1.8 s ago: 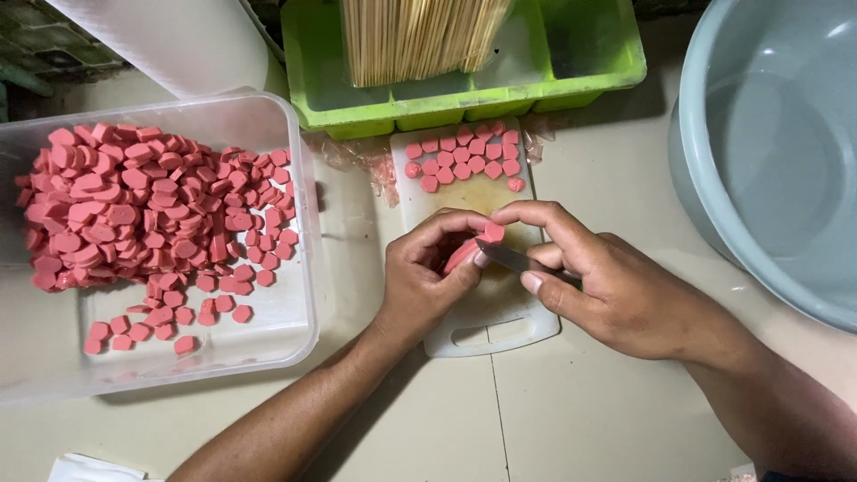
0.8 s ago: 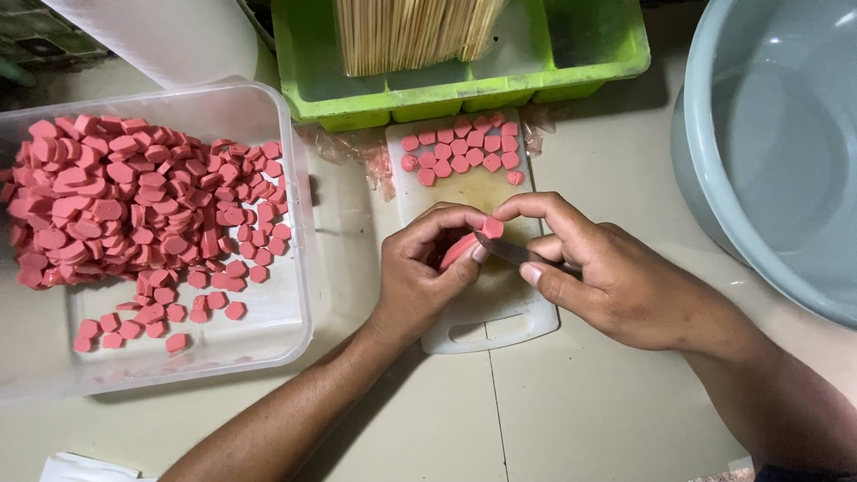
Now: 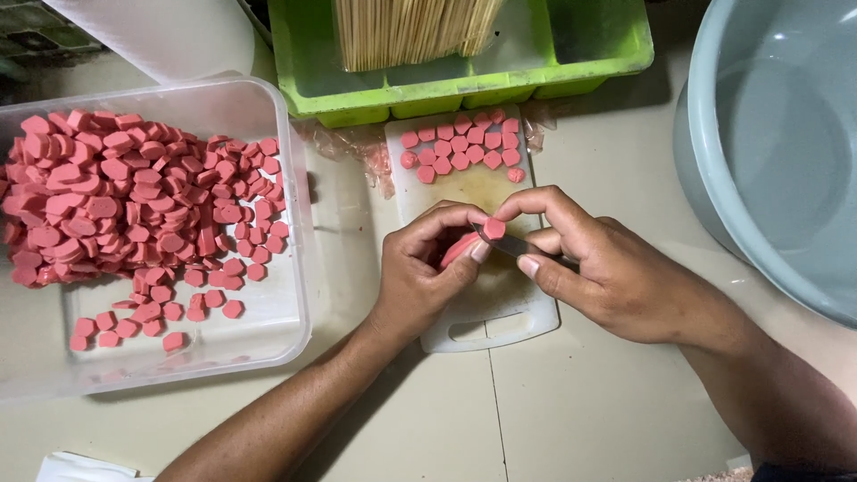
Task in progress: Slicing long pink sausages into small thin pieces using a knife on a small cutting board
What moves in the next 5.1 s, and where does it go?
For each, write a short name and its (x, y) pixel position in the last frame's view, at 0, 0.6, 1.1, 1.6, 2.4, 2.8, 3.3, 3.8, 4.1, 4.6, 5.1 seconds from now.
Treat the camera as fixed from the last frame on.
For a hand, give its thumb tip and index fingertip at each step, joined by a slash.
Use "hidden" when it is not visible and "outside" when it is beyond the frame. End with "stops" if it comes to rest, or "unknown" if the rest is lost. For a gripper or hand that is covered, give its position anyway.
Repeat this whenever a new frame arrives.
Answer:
small knife with green handle: (526, 250) (554, 192) (518, 184) (528, 217) (531, 212) (535, 278) (539, 296) (532, 270) (530, 263) (528, 259) (526, 254)
long pink sausage: (463, 245) (445, 219) (443, 211) (437, 211) (450, 217) (467, 231) (476, 257) (478, 238) (473, 230) stops
thin pink sausage slice: hidden (532, 175) (502, 178) (492, 183) stops
left hand: (485, 243)/(493, 225) (463, 214)/(455, 193) (454, 208)/(449, 183) (453, 214)/(438, 183) (452, 219)/(462, 179) (467, 236)/(467, 205) (484, 270)/(485, 241) (481, 247)/(491, 218) (479, 239)/(489, 211) stops
right hand: (521, 263)/(496, 228) (548, 207)/(548, 169) (525, 205)/(518, 180) (532, 244)/(510, 210) (548, 238)/(507, 194) (537, 303)/(498, 225) (547, 321)/(506, 240) (536, 293)/(497, 216) (532, 283)/(495, 208) (533, 279)/(495, 207) (530, 273)/(497, 208)

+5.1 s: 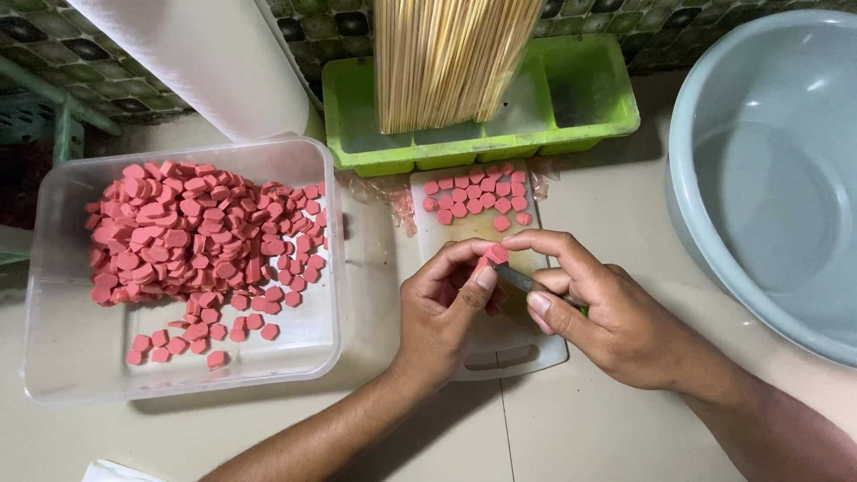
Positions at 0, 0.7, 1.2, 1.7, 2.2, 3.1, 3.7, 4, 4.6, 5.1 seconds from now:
small knife with green handle: (530, 285) (532, 283) (528, 280) (522, 266) (515, 237) (526, 258) (521, 266) (523, 259) (546, 246) (529, 248)
long pink sausage: (485, 262) (488, 267) (485, 276) (453, 254) hidden hidden hidden hidden hidden (463, 238)
thin pink sausage slice: hidden hidden (500, 264) (500, 245) (494, 221) (487, 227) (487, 227) (486, 223) stops
left hand: (490, 269)/(500, 252) (494, 275)/(505, 259) (494, 277)/(506, 262) (462, 252)/(458, 227) (485, 274)/(485, 255) (456, 258)/(462, 232) (458, 259)/(466, 235) (462, 254)/(468, 234) (464, 256)/(477, 231) (465, 247)/(468, 209)
right hand: (534, 302)/(505, 245) (532, 301)/(506, 250) (528, 295)/(503, 257) (525, 276)/(506, 240) (510, 253)/(504, 230) (542, 276)/(514, 243) (534, 280)/(501, 247) (533, 274)/(502, 238) (555, 257)/(536, 221) (543, 265)/(511, 227)

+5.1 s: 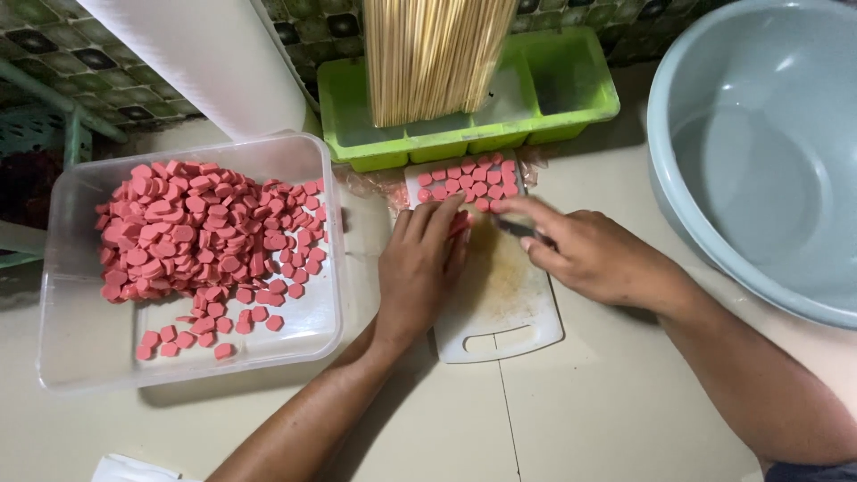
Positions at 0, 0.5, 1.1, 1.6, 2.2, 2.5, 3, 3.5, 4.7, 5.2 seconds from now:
small knife with green handle: (522, 230) (514, 255) (503, 265) (502, 264) (500, 262) (500, 259) (501, 257) (500, 251) (522, 226) (514, 244)
long pink sausage: (458, 224) (463, 243) (458, 246) (459, 248) (457, 250) (457, 251) (458, 253) (458, 254) hidden hidden
thin pink sausage slice: hidden hidden hidden hidden hidden hidden hidden (474, 236) (467, 215) (469, 207)
left hand: (461, 233)/(462, 195) (474, 246)/(474, 218) (465, 247)/(470, 224) (469, 248)/(472, 228) (470, 248)/(475, 230) (470, 249)/(477, 232) (474, 250)/(480, 235) (471, 252)/(477, 240) (449, 246)/(456, 229) (445, 245)/(453, 226)
right hand: (536, 244)/(504, 211) (522, 268)/(493, 210) (508, 275)/(477, 222) (508, 273)/(477, 225) (508, 271)/(479, 229) (512, 271)/(481, 232) (514, 267)/(484, 231) (512, 262)/(484, 229) (516, 240)/(480, 207) (524, 258)/(484, 227)

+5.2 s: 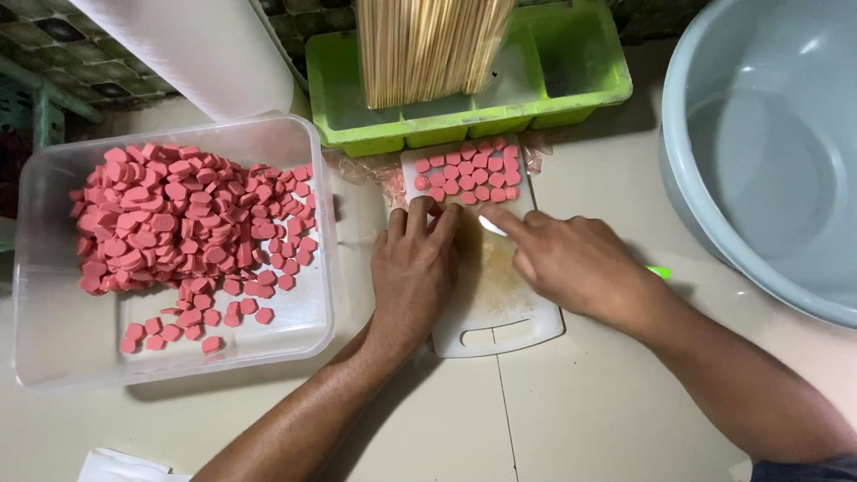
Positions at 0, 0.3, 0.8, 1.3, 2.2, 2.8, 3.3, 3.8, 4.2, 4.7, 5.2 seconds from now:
small knife with green handle: (516, 234) (512, 235) (521, 220) (526, 251) (516, 257) (513, 258) (512, 257) (513, 257) (512, 257) (514, 255) (515, 249)
long pink sausage: hidden hidden (450, 217) (462, 227) (466, 239) (466, 242) (467, 245) (466, 247) stops
left hand: (443, 234)/(452, 214) (442, 235)/(452, 211) (453, 230)/(454, 186) (473, 231)/(471, 202) (479, 246)/(480, 219) (480, 246)/(481, 221) (482, 247)/(483, 225) (484, 249)/(485, 227) (485, 251)/(488, 228) (486, 250)/(489, 230) (487, 253)/(494, 238)
right hand: (526, 250)/(485, 217) (520, 247)/(479, 205) (530, 238)/(490, 190) (529, 271)/(495, 208) (520, 275)/(483, 217) (517, 274)/(485, 213) (517, 273)/(486, 220) (518, 275)/(490, 224) (521, 273)/(491, 225) (517, 272)/(495, 227) (516, 263)/(496, 230)

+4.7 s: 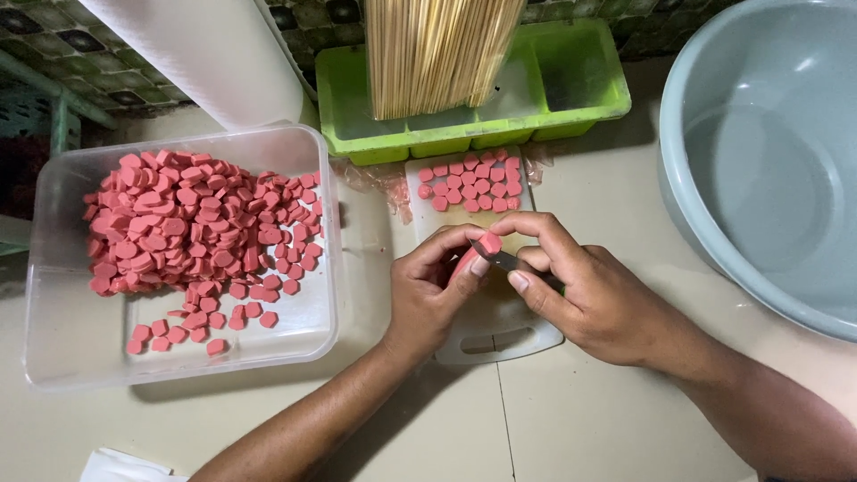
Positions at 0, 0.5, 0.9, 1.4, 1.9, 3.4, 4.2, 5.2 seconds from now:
small knife with green handle: (513, 264) (514, 258) (519, 249) (513, 219) (489, 228) (490, 251) (549, 235) (536, 276)
long pink sausage: (469, 258) (470, 260) (466, 251) (451, 227) hidden hidden (467, 239) (484, 243)
thin pink sausage slice: hidden (494, 246) (497, 237) (488, 202) (459, 211) (458, 209) hidden hidden
left hand: (486, 258)/(489, 239) (487, 261)/(494, 246) (488, 253)/(484, 227) (453, 238)/(458, 211) (436, 246)/(440, 233) (431, 244)/(445, 227) (489, 241)/(485, 206) (487, 250)/(493, 223)
right hand: (516, 280)/(495, 236) (515, 272)/(496, 239) (516, 266)/(501, 222) (510, 239)/(502, 205) (492, 243)/(469, 214) (499, 263)/(465, 218) (553, 247)/(515, 188) (542, 296)/(510, 223)

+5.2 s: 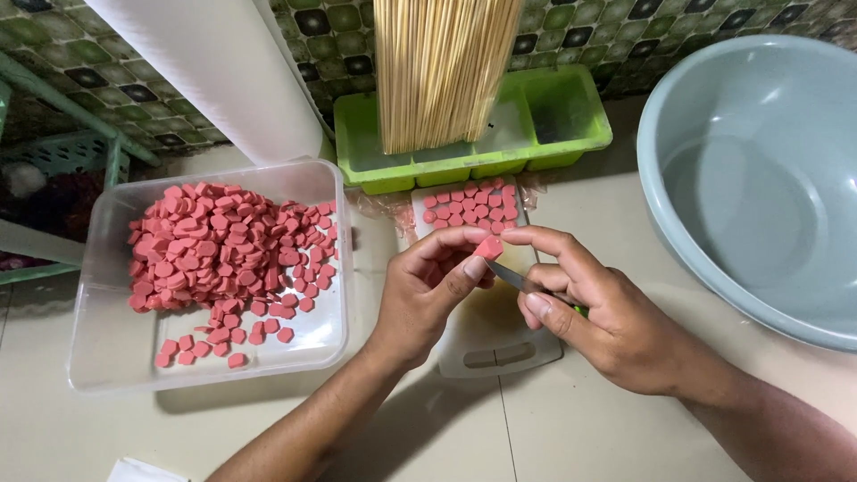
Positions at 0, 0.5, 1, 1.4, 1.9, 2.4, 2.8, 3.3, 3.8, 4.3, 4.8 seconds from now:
small knife with green handle: (526, 284) (525, 281) (524, 280) (524, 279) (522, 277) (521, 276) (521, 275) (522, 274) (522, 272) (529, 260) (499, 250)
long pink sausage: (479, 256) (478, 256) (478, 256) (479, 257) (477, 259) (477, 261) (477, 264) (476, 267) (478, 273) (469, 256) hidden
thin pink sausage slice: hidden hidden hidden hidden hidden hidden hidden hidden (502, 262) (507, 248) (474, 238)
left hand: (481, 261)/(488, 239) (486, 266)/(487, 238) (486, 264)/(490, 240) (485, 265)/(490, 242) (485, 265)/(490, 240) (488, 264)/(491, 243) (489, 268)/(494, 246) (493, 270)/(499, 252) (498, 274)/(502, 257) (484, 261)/(479, 225) (435, 275)/(437, 258)
right hand: (531, 301)/(502, 238) (529, 297)/(501, 236) (529, 297)/(500, 234) (527, 295)/(501, 231) (528, 294)/(500, 231) (526, 293)/(501, 232) (527, 292)/(501, 230) (527, 291)/(501, 231) (526, 287)/(500, 229) (526, 277)/(516, 244) (495, 264)/(485, 241)

